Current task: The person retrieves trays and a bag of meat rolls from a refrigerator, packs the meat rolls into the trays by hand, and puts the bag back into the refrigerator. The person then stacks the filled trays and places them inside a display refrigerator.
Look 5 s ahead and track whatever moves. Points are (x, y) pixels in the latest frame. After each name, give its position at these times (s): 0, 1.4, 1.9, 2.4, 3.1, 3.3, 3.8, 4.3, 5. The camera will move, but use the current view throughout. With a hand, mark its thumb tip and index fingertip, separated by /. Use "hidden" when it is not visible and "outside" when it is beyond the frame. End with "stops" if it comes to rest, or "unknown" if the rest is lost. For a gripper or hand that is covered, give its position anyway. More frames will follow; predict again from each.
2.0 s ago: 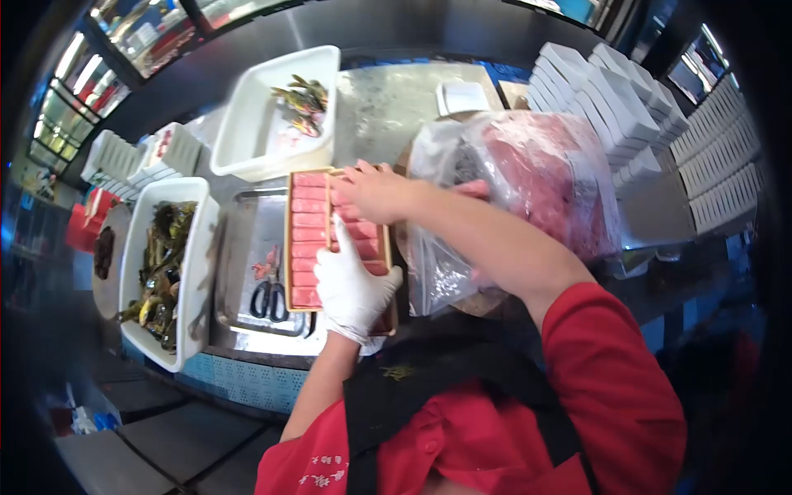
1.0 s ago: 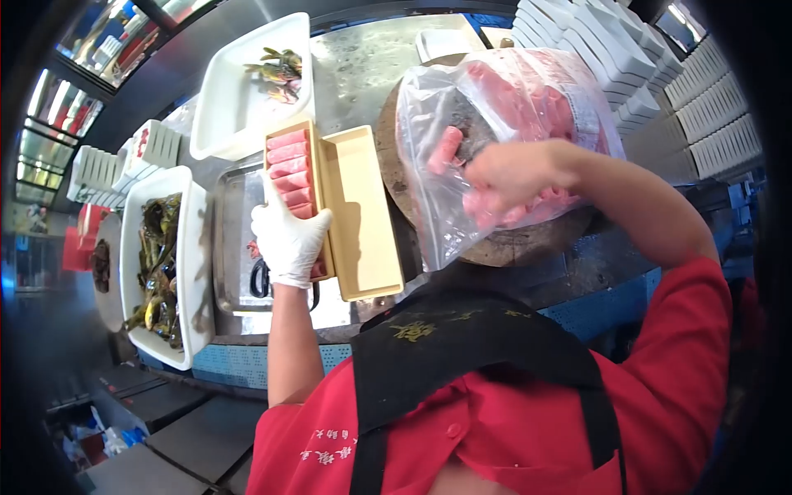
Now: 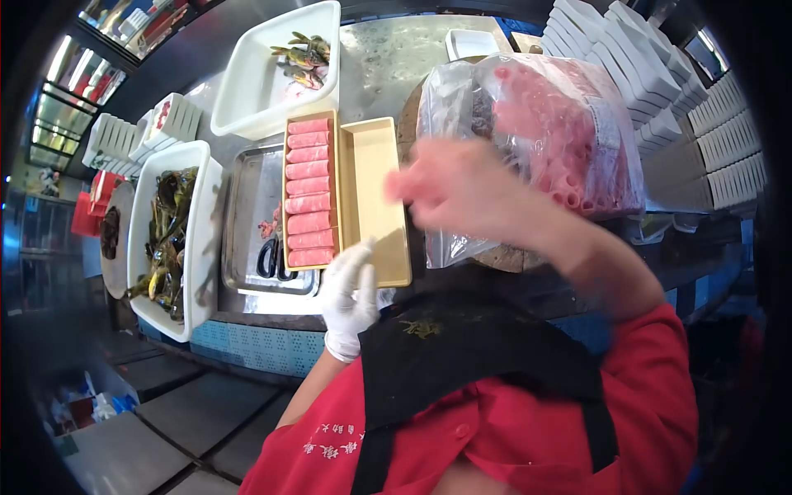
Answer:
long beige tray: (374, 200) (374, 200) (374, 200) (374, 200) (374, 200) (374, 200) (374, 200) (374, 200) (372, 229)
handful of pink meat rolls: (403, 186) (356, 283) stops
handful of pink meat rolls: hidden hidden hidden hidden hidden (503, 122) (386, 112) (352, 132) (348, 139)
left hand: (369, 269)/(366, 247) (508, 146)/(500, 149) (480, 165)/(484, 157) (364, 230)/(372, 230) (397, 170)/(377, 137) (416, 184)/(391, 139) (395, 189)/(357, 148) (416, 255)/(369, 212) (365, 305)/(358, 296)
right hand: (422, 202)/(423, 176) (524, 128)/(516, 113) (521, 121)/(512, 110) (350, 170)/(354, 171) (519, 122)/(520, 115) (507, 104)/(504, 104) (385, 98)/(381, 95) (353, 131)/(354, 115) (366, 138)/(360, 134)

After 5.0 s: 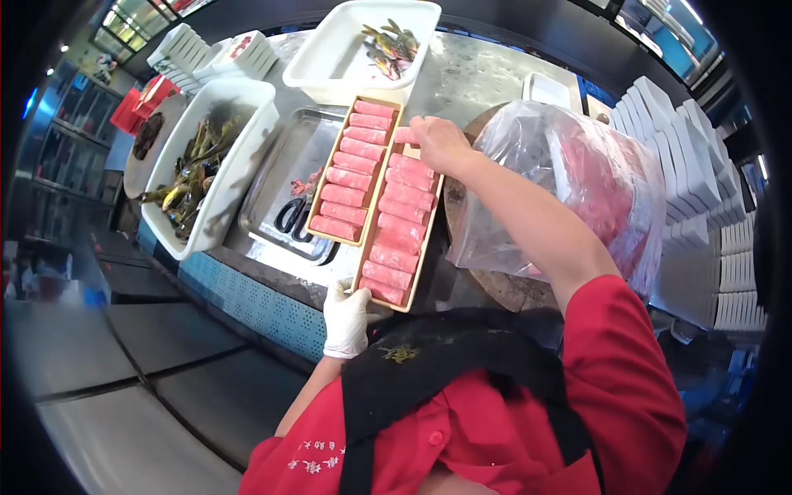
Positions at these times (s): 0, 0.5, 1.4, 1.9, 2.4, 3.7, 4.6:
long beige tray: (400, 223) (363, 158) (359, 162) stops
handful of pink meat rolls: (407, 135) (386, 71) (396, 277) hidden hidden hidden hidden
handful of pink meat rolls: hidden hidden hidden (569, 217) (567, 239) (399, 244) hidden
left hand: (366, 290)/(362, 280) (312, 232)/(315, 219) (313, 218)/(314, 184) (545, 233)/(553, 233) (442, 279)/(441, 275) (391, 288)/(392, 276) (441, 244)/(437, 200)
right hand: (424, 140)/(420, 135) (401, 83)/(396, 77) (515, 183)/(517, 182) (579, 252)/(567, 236) (564, 265)/(569, 240) (391, 233)/(394, 223) (556, 231)/(560, 226)

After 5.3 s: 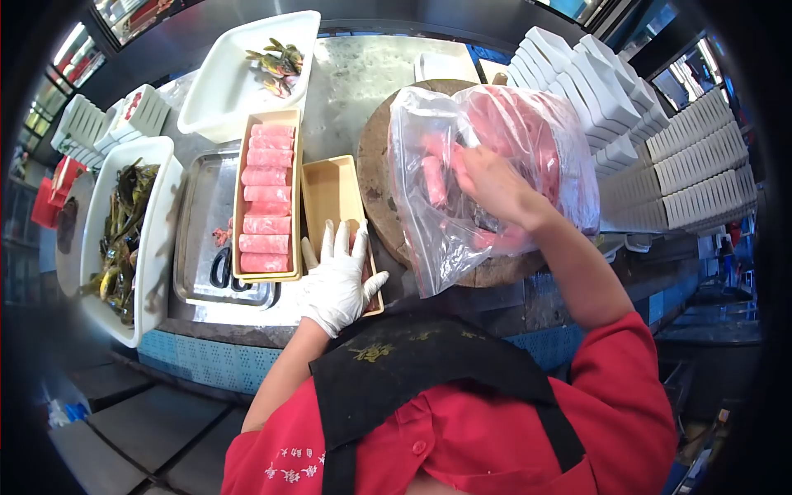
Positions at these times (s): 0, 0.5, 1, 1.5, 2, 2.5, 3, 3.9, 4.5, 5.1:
long beige tray: (338, 229) (338, 229) (338, 229) (338, 229) (338, 229) (332, 252) (283, 242) (252, 184) (250, 194) (247, 198)
handful of pink meat rolls: (445, 151) (422, 176) (444, 164) (332, 201) (332, 201) hidden hidden hidden hidden hidden
handful of pink meat rolls: hidden hidden hidden hidden hidden hidden hidden (489, 116) (491, 130) (365, 263)
left hand: (383, 274)/(360, 226) (381, 276)/(359, 224) (379, 295)/(354, 237) (373, 296)/(338, 238) (375, 258)/(327, 201) (351, 296)/(307, 225) (303, 298)/(268, 215) (271, 208)/(231, 144) (284, 213)/(230, 154) (310, 312)/(306, 281)
right hand: (464, 186)/(461, 181) (424, 167)/(436, 154) (433, 185)/(438, 145) (354, 200)/(359, 186) (493, 159)/(482, 131) (502, 138)/(497, 131) (300, 159)/(287, 128) (494, 138)/(487, 111) (493, 130)/(497, 117) (371, 266)/(365, 249)

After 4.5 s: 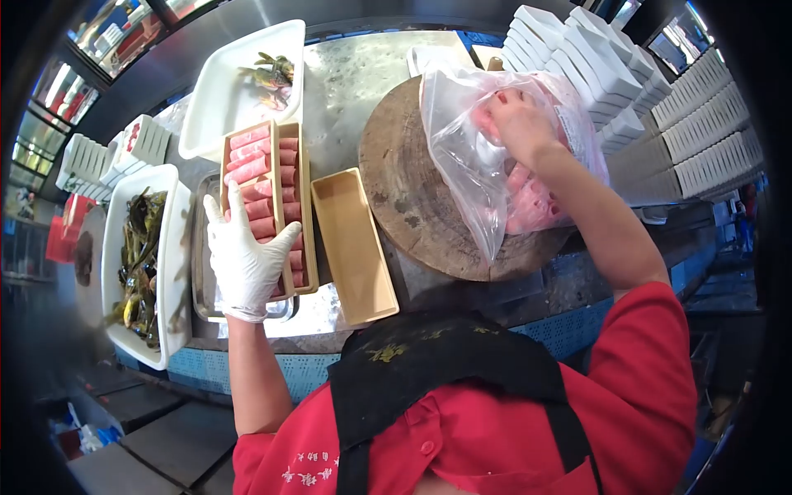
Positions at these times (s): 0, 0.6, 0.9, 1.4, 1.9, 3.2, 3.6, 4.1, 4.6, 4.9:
handful of pink meat rolls: (490, 119) (373, 273) (380, 282) hidden hidden hidden hidden hidden hidden hidden
handful of pink meat rolls: hidden hidden hidden hidden hidden (521, 174) (341, 208) (329, 213) hidden hidden
left hand: (291, 229)/(230, 178) (326, 324)/(318, 295) (386, 304)/(365, 254) (483, 218)/(510, 200) (509, 238)/(505, 227) (365, 268)/(370, 235) (360, 279)/(369, 257) (360, 283)/(364, 268) (352, 211)/(349, 179) (368, 213)/(345, 180)
right hand: (492, 119)/(494, 105) (379, 275)/(371, 260) (389, 285)/(380, 269) (507, 191)/(505, 189) (531, 216)/(510, 190) (531, 180)/(516, 155) (341, 202)/(331, 179) (335, 220)/(333, 206) (456, 211)/(471, 192) (480, 222)/(477, 198)

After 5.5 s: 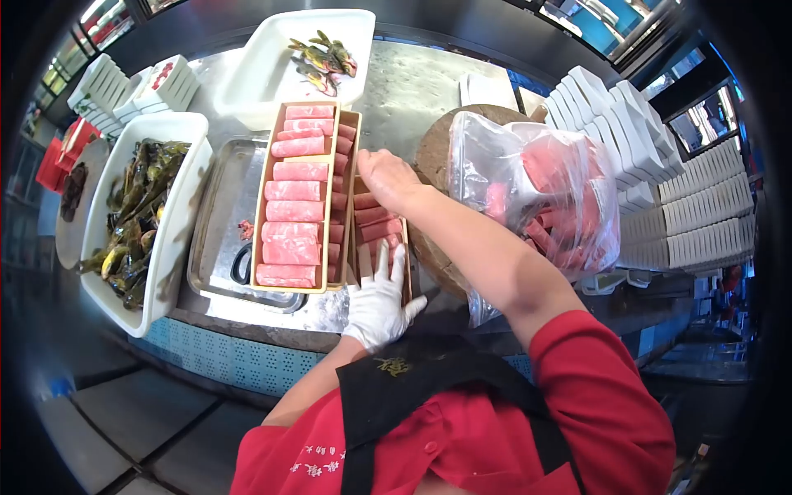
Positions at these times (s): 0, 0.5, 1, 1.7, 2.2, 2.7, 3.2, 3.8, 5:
clear plastic bag of meat rolls: (538, 198) (526, 210) (543, 190) (484, 402) (264, 383) (201, 335) (216, 330) (313, 309) hidden
stainless steel refrigerator door: hidden hidden hidden hidden hidden (309, 320) (321, 367) (385, 380) (344, 377)
left hand: (423, 298)/(398, 243) (425, 296)/(416, 241) (516, 220)/(510, 196) (465, 434)/(473, 426) (255, 392)/(261, 381) (193, 340)/(194, 342) (202, 331)/(204, 330) (297, 328)/(302, 328) (251, 339)/(259, 318)
right hand: (377, 179)/(370, 167) (537, 224)/(565, 192) (608, 176)/(602, 172) (465, 439)/(463, 448) (272, 367)/(273, 362) (191, 304)/(196, 289) (266, 427)/(265, 423) (333, 360)/(329, 344) (315, 420)/(322, 431)

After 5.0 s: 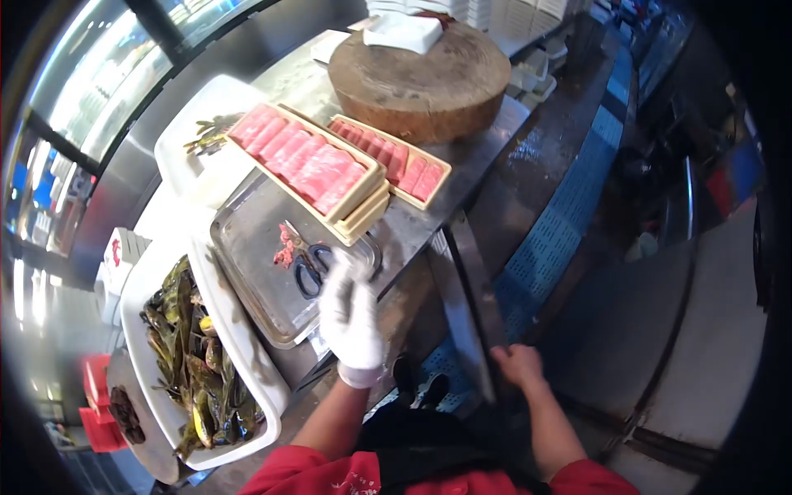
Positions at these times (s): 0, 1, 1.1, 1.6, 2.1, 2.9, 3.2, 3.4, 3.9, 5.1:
long beige tray: hidden (307, 125) (307, 125) (307, 125) (307, 125) (304, 158) (291, 169) (297, 156) (343, 96) (266, 39)
long beige tray: hidden (329, 103) (348, 115) (392, 127) (368, 130) hidden hidden hidden hidden hidden
long beige tray: (303, 158) (382, 119) (396, 124) (419, 125) (407, 139) (352, 122) (352, 122) (352, 122) (352, 122) hidden
left hand: (363, 285)/(351, 263) (352, 119)/(343, 128) (382, 130)/(344, 138) (433, 143)/(370, 139) (434, 162)/(369, 163) (302, 176)/(299, 187) (285, 187)/(296, 181) (295, 186)/(304, 178) (365, 118)/(331, 132) (276, 76)/(282, 86)
right hand: (492, 350)/(506, 356) (414, 110)/(387, 115) (431, 120)/(406, 125) (466, 123)/(441, 128) (454, 148)/(432, 142) (371, 177)/(370, 166) (343, 200)/(345, 203) (360, 186)/(341, 179) (423, 89)/(402, 110) (298, 53)/(293, 74)

